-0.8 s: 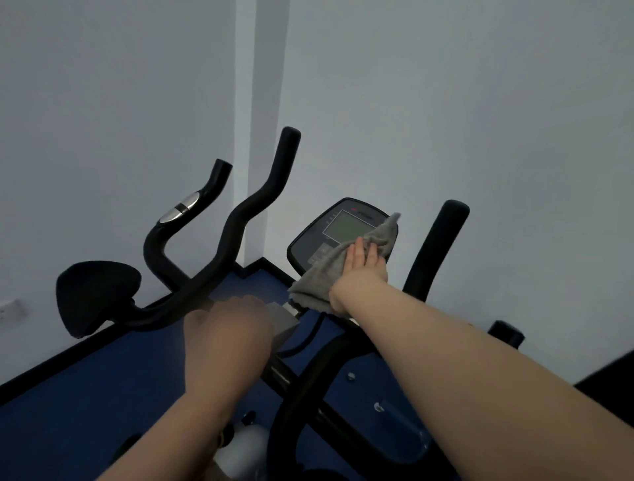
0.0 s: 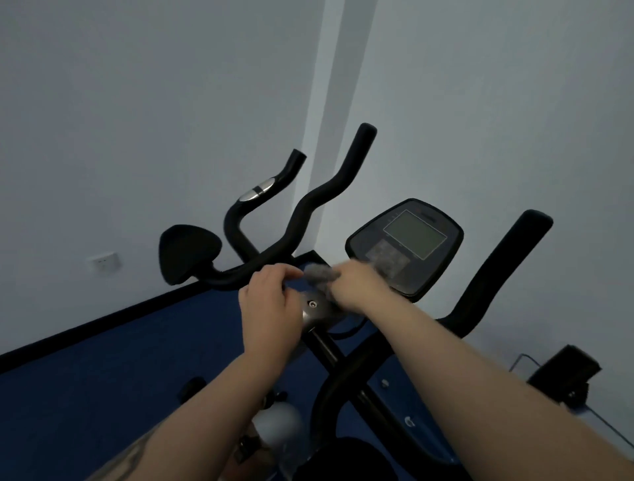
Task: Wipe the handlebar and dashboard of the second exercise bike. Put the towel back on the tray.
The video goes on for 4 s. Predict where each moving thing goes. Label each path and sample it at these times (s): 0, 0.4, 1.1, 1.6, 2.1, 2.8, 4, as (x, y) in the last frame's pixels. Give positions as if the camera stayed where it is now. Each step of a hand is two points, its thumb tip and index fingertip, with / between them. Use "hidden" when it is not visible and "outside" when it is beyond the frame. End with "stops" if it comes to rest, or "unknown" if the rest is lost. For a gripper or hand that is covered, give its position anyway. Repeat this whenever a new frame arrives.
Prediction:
gray cloth towel: (322, 274) (300, 282) outside outside outside outside (587, 475)
left hand: (288, 290)/(302, 274) (254, 342)/(259, 323) (159, 445)/(184, 426) outside outside outside (552, 450)/(555, 461)
right hand: (337, 280)/(333, 278) (310, 301)/(301, 275) outside outside outside outside (579, 473)/(575, 461)

